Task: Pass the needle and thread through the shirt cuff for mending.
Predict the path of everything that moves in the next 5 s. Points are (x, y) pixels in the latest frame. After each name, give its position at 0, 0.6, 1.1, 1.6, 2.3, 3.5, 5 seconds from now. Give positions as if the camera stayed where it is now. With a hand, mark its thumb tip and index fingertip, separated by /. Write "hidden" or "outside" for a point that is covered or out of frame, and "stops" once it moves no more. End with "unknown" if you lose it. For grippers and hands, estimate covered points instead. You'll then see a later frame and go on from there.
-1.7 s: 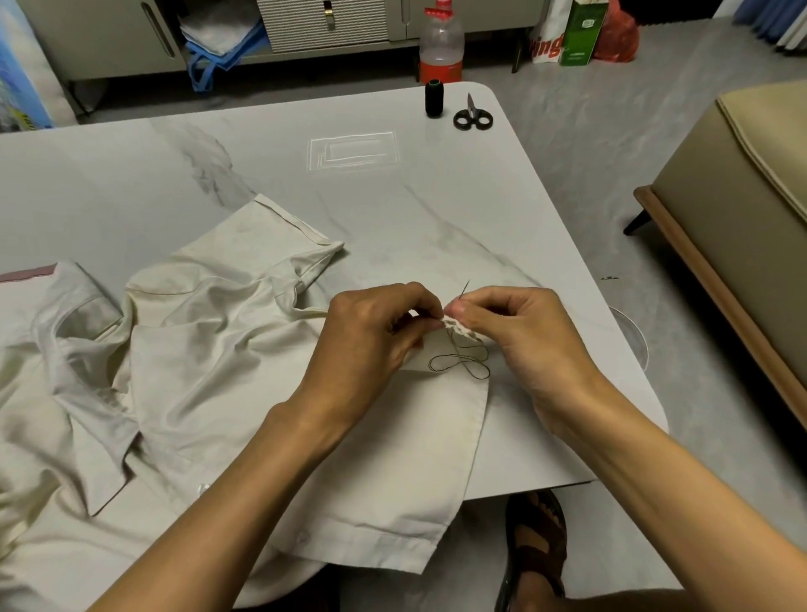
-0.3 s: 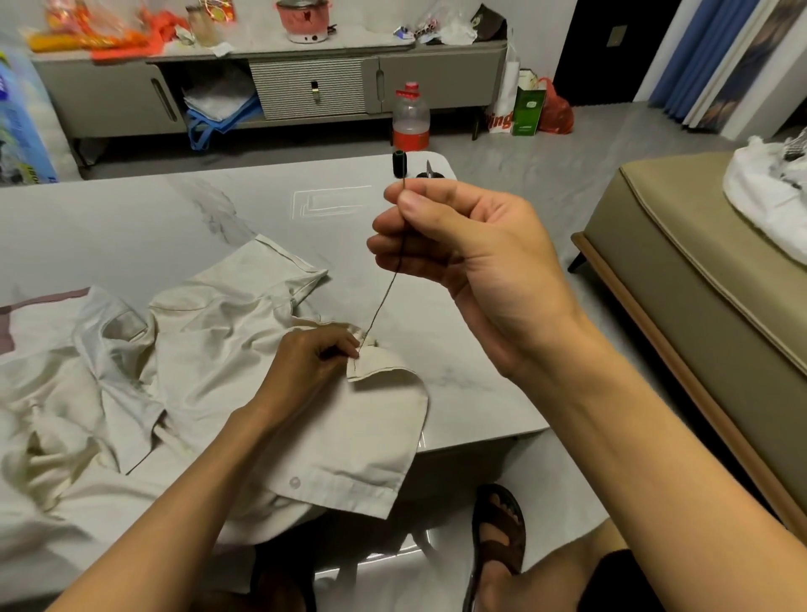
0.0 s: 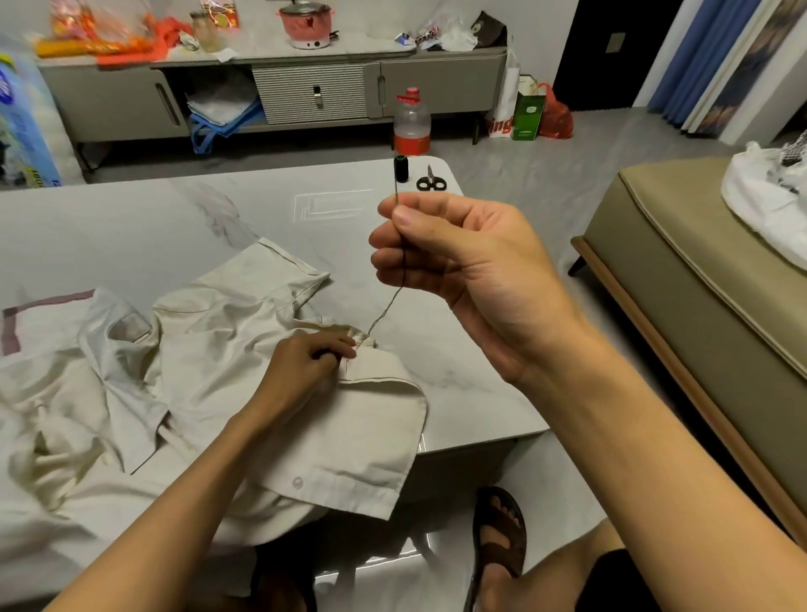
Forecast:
sewing needle with black thread: (397, 199) (385, 315) (369, 356) (363, 359) (361, 362) (363, 347) (373, 326)
left hand: (327, 358)/(354, 354) (355, 369)/(357, 352) (358, 373)/(358, 345) (358, 374)/(358, 341) (358, 377)/(361, 343) (364, 368)/(368, 329) (366, 323)/(372, 325)
right hand: (400, 225)/(387, 220) (397, 331)/(383, 331) (387, 355)/(366, 363) (380, 358)/(356, 361) (380, 360)/(357, 362) (368, 343)/(369, 336) (384, 326)/(386, 313)

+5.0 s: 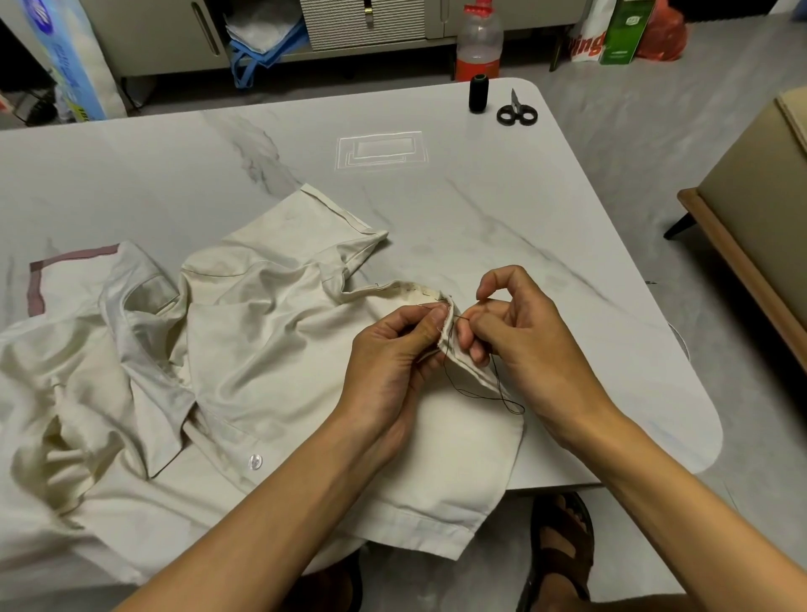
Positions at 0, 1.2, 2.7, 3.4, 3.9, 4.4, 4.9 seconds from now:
cream white shirt: (252, 381) (257, 382) (229, 390) (225, 390) (255, 381) stops
sewing needle with black thread: (456, 317) (440, 300) (330, 261) (315, 246) (416, 249) (462, 260) (514, 278)
left hand: (447, 312)/(454, 314) (458, 311)/(461, 311) (311, 260)/(309, 273) (306, 259)/(309, 277) (420, 269)/(427, 272) (460, 276)/(443, 286) (506, 286)/(487, 293)
right hand: (471, 317)/(477, 300) (483, 323)/(484, 310) (561, 303)/(537, 282) (561, 303)/(540, 286) (474, 347)/(427, 302) (497, 309)/(472, 300) (506, 298)/(489, 300)

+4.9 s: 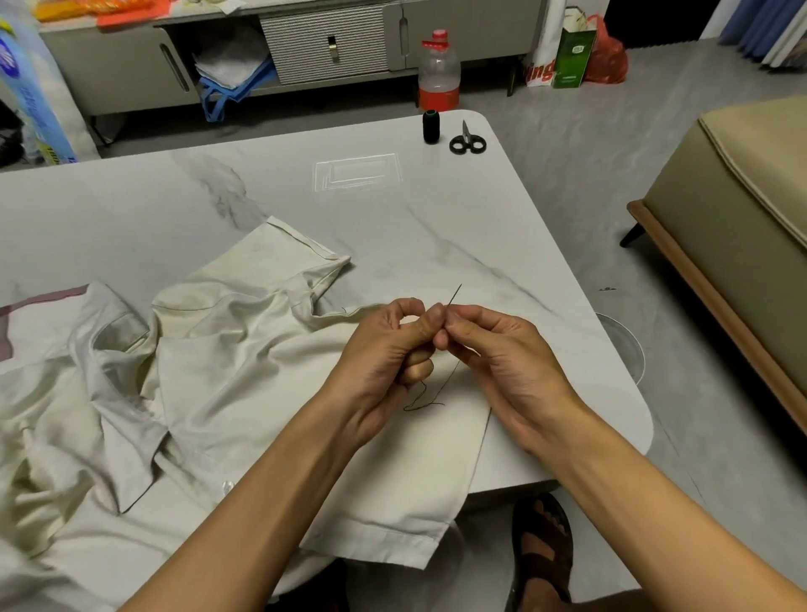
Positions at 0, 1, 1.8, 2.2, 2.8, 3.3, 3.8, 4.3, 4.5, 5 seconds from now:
cream white shirt: (233, 404) (247, 394) (245, 394) (244, 393) (245, 393) (247, 394) (245, 395) stops
sewing needle with black thread: (451, 299) (466, 327) (462, 328) (461, 328) (462, 327) (464, 319) (465, 320) (463, 311) (460, 302) (457, 304)
left hand: (444, 307)/(432, 314) (447, 313)/(446, 330) (441, 315)/(446, 331) (442, 314)/(447, 331) (443, 315)/(446, 331) (450, 309)/(443, 317) (451, 312)/(448, 322) (456, 320)/(456, 322) (447, 310)/(445, 310) (444, 311)/(442, 313)
right hand: (445, 318)/(431, 320) (483, 341)/(465, 345) (485, 340)/(457, 332) (484, 340)/(454, 332) (485, 340)/(457, 333) (473, 328)/(461, 338) (477, 327)/(463, 333) (480, 328)/(486, 320) (476, 307)/(477, 309) (489, 297)/(478, 305)

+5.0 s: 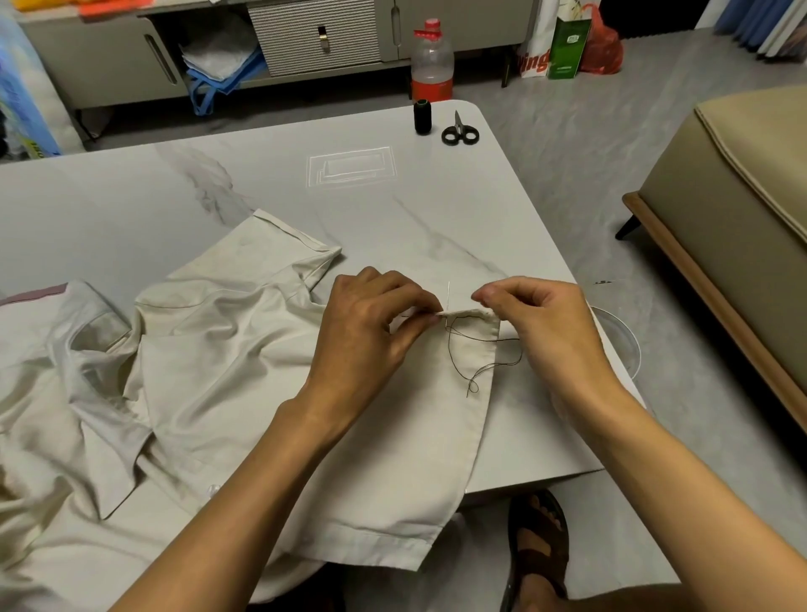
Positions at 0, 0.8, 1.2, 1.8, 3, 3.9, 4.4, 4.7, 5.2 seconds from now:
cream white shirt: (227, 401) (221, 401) (220, 404) (207, 409) (198, 412) (179, 425) stops
sewing needle with black thread: (449, 299) (495, 274) (486, 253) (442, 218) (537, 178) (370, 377) stops
left hand: (435, 307)/(433, 309) (435, 315)/(426, 316) (418, 324)/(420, 319) (332, 362)/(372, 358) (359, 393)/(365, 375) (353, 402)/(358, 360) (354, 405)/(360, 361) (356, 404)/(361, 357) (365, 410)/(371, 354)
right hand: (481, 292)/(470, 300) (491, 271)/(481, 278) (480, 273)/(467, 269) (434, 258)/(417, 273) (519, 224)/(497, 229) (387, 372)/(360, 376) (379, 373)/(351, 372) (379, 373)/(351, 372) (377, 370)/(358, 373)

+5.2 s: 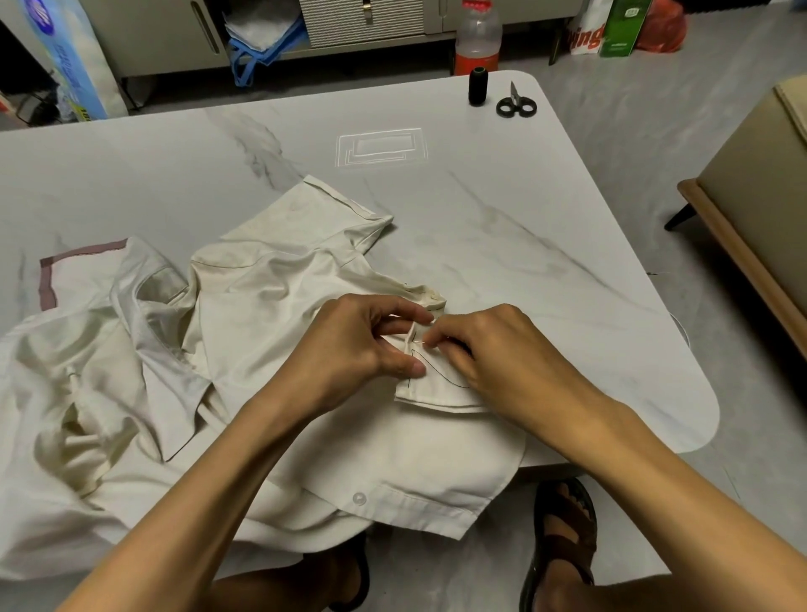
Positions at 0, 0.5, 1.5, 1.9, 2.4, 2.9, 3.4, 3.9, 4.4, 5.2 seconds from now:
sewing needle with black thread: (422, 341) (435, 325) (455, 294) (435, 289) (429, 285) (431, 281) (437, 279) (372, 229) (356, 248) (330, 239)
left hand: (422, 376)/(430, 321) (426, 373)/(435, 314) (447, 299)/(448, 292) (441, 291)/(444, 294) (448, 299)/(453, 301) (454, 299)/(452, 294) (446, 289)/(446, 287) (382, 248)/(386, 252) (336, 251)/(331, 265) (337, 249)/(341, 260)
right hand: (436, 337)/(415, 339) (449, 318)/(434, 312) (467, 294)/(480, 272) (469, 298)/(474, 282) (460, 304)/(469, 287) (461, 306)/(472, 292) (495, 279)/(498, 292) (523, 287)/(515, 286) (539, 289)/(535, 282) (463, 335)/(456, 331)

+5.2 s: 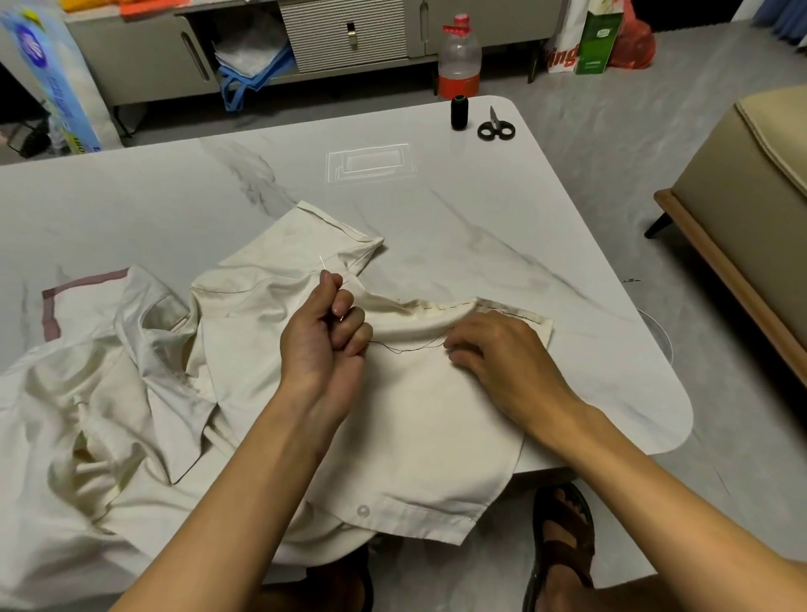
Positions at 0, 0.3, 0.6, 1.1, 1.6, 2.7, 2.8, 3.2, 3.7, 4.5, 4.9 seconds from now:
cream white shirt: (255, 389) (252, 388) (250, 389) (241, 391) (242, 390) (263, 384) (263, 384) (263, 384) (263, 384) (276, 372) (274, 373)
sewing needle with black thread: (325, 266) (310, 265) (305, 264) (236, 260) (241, 260) (421, 256) (456, 268) (505, 289) (559, 272) (514, 291) (486, 308)
left hand: (333, 276)/(337, 286) (320, 276)/(320, 287) (315, 275)/(314, 288) (253, 266)/(256, 281) (255, 265)/(259, 278) (416, 269)/(413, 286) (445, 279)/(434, 298) (497, 293)/(486, 310) (515, 330)/(510, 335) (479, 303)/(473, 310) (466, 300)/(474, 314)
right hand: (454, 350)/(446, 347) (465, 346)/(443, 323) (440, 338)/(435, 337) (435, 339)/(437, 340) (442, 329)/(436, 339) (476, 307)/(456, 292) (473, 305)/(458, 298) (494, 311)/(483, 308) (550, 282)/(545, 280) (519, 307)/(506, 310) (504, 323)/(485, 326)

